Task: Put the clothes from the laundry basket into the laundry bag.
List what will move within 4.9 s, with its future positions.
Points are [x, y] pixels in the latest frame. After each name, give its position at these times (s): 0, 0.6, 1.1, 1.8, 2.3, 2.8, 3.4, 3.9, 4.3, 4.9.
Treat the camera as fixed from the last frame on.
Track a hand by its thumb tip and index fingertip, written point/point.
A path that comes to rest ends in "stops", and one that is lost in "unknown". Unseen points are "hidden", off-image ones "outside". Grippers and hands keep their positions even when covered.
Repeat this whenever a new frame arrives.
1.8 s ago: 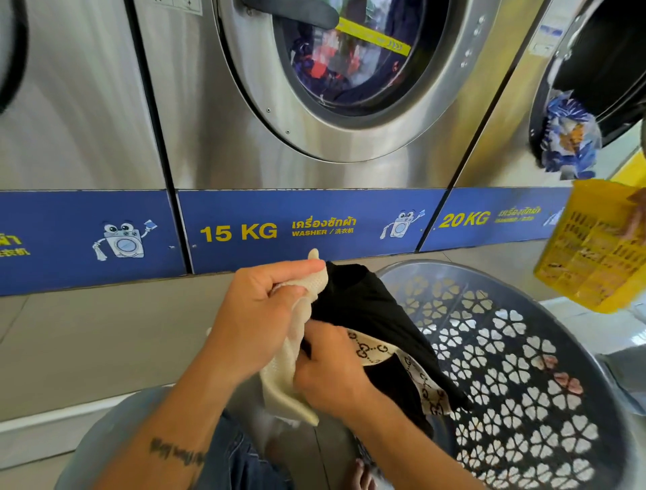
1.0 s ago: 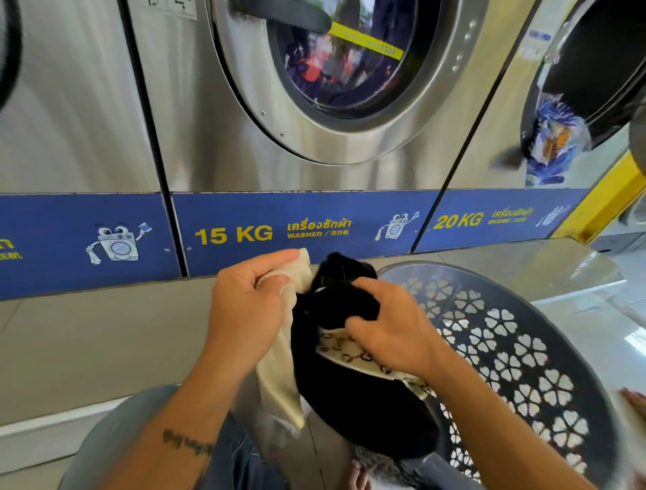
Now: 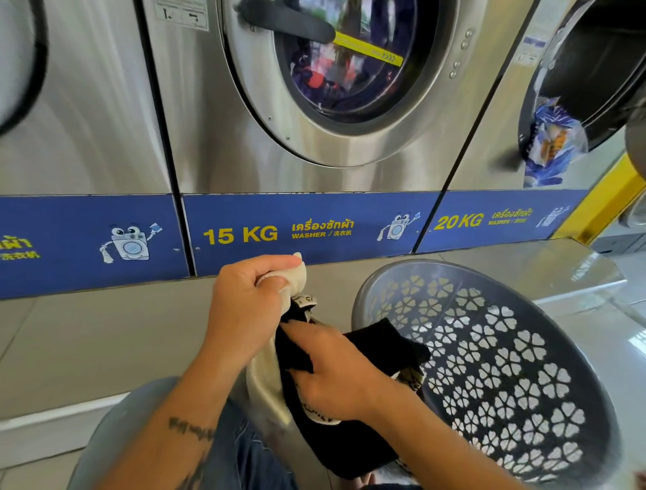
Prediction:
black garment with patterned band: [353, 389] [341, 375] [338, 373] [309, 351] [377, 385] [297, 416] [298, 404] [321, 403] [327, 410] [318, 415]
cream mesh laundry bag: [266, 369] [267, 354] [284, 361] [274, 352] [353, 379] [274, 445] [288, 424] [293, 426] [302, 435] [297, 449]
left hand: [277, 278]/[304, 258] [267, 272]/[292, 254] [293, 283]/[323, 270] [268, 281]/[293, 267] [346, 311]/[367, 294] [251, 378]/[269, 354] [259, 350]/[273, 341] [269, 346]/[279, 343] [272, 350]/[281, 346] [270, 351]/[280, 345]
right hand: [297, 372]/[276, 351] [327, 385]/[334, 298] [357, 346]/[317, 313] [313, 366]/[310, 308] [389, 389]/[370, 333] [299, 433]/[297, 379] [300, 397]/[292, 388] [326, 386]/[317, 366] [357, 435]/[352, 402] [326, 465]/[331, 416]

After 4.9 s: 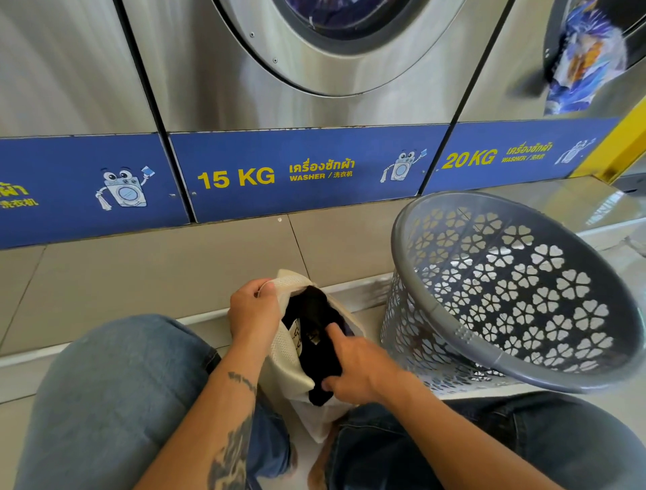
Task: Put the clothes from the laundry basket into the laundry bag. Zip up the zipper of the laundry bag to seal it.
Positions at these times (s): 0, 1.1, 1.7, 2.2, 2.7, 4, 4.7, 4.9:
black garment with patterned band: [315, 341] [308, 323] [299, 345] [300, 344] [296, 358] [301, 372] [305, 386] [308, 386]
cream mesh laundry bag: [295, 369] [303, 359] [286, 367] [292, 380] [298, 378] [285, 386] [294, 390] [295, 385]
left hand: [266, 284]/[276, 279] [267, 287]/[279, 278] [263, 300]/[266, 280] [284, 307]/[290, 302] [269, 305]/[272, 312] [278, 307]/[287, 306] [272, 317]/[288, 319] [267, 314]/[281, 316]
right hand: [323, 383]/[328, 342] [323, 308]/[309, 287] [305, 363]/[287, 347] [309, 363]/[307, 334] [320, 308]/[304, 303] [297, 314]/[298, 318] [324, 337]/[322, 336] [339, 336]/[337, 335]

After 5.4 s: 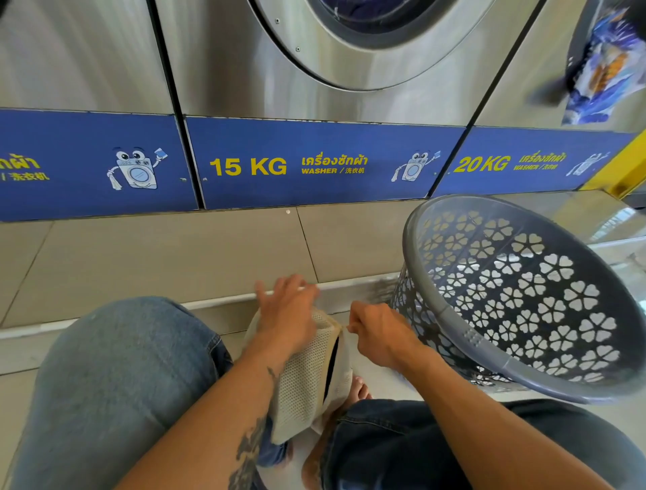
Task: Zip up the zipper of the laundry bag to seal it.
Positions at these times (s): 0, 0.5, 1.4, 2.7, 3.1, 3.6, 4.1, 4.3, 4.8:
cream mesh laundry bag: [306, 374] [300, 376] [296, 361] [299, 337] [301, 340] [301, 338] [305, 332] [305, 332] [303, 337]
left hand: [308, 310]/[319, 290] [319, 319]/[326, 322] [282, 300]/[292, 301] [316, 324]/[325, 326] [333, 335]/[337, 335] [333, 337]/[337, 331] [327, 356]/[345, 335] [323, 353]/[344, 337] [332, 350]/[345, 338]
right hand: [359, 329]/[355, 327] [349, 333]/[350, 334] [339, 355]/[338, 356] [337, 356]/[337, 360] [327, 368]/[327, 366] [328, 369]/[326, 370] [340, 360]/[335, 358] [339, 359]/[335, 357] [330, 367]/[343, 358]

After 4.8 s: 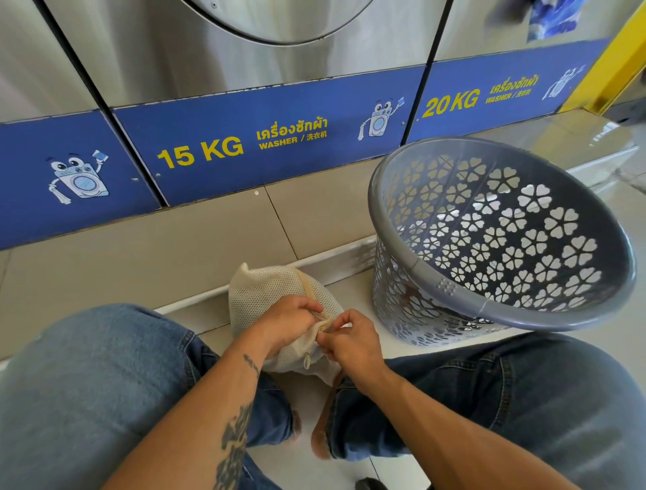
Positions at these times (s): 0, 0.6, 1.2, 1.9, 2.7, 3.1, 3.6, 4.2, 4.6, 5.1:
cream mesh laundry bag: [283, 318] [276, 324] [273, 319] [272, 318] [275, 312] [275, 304] [277, 304] [274, 316] [282, 321] [271, 335]
left hand: [314, 325]/[327, 311] [319, 320]/[322, 330] [302, 316]/[310, 310] [295, 312]/[302, 304] [291, 292]/[294, 283] [297, 287]/[300, 277] [328, 298]/[322, 284] [293, 312]/[302, 298] [276, 283]/[288, 275] [241, 333]/[210, 318]
right hand: [314, 343]/[326, 332] [309, 352]/[313, 346] [306, 353]/[305, 334] [299, 369]/[291, 345] [313, 347]/[307, 343] [298, 335]/[296, 331] [315, 328]/[310, 328] [316, 346]/[324, 331] [344, 325]/[340, 312] [315, 312]/[335, 305]

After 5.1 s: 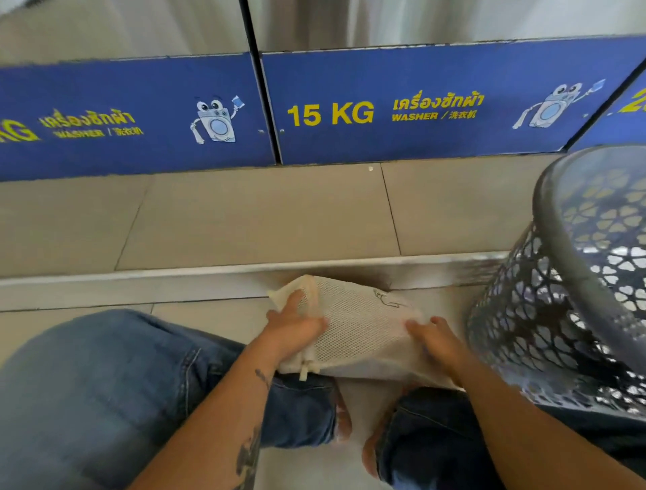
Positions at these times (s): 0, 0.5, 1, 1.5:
cream mesh laundry bag: [355, 328] [352, 324] [279, 153] [309, 196]
left hand: [330, 320]/[301, 291] [314, 311]/[330, 290] [200, 134]/[236, 88] [291, 212]/[270, 180]
right hand: [408, 320]/[430, 317] [407, 313]/[421, 282] [374, 178]/[389, 109] [347, 210]/[357, 170]

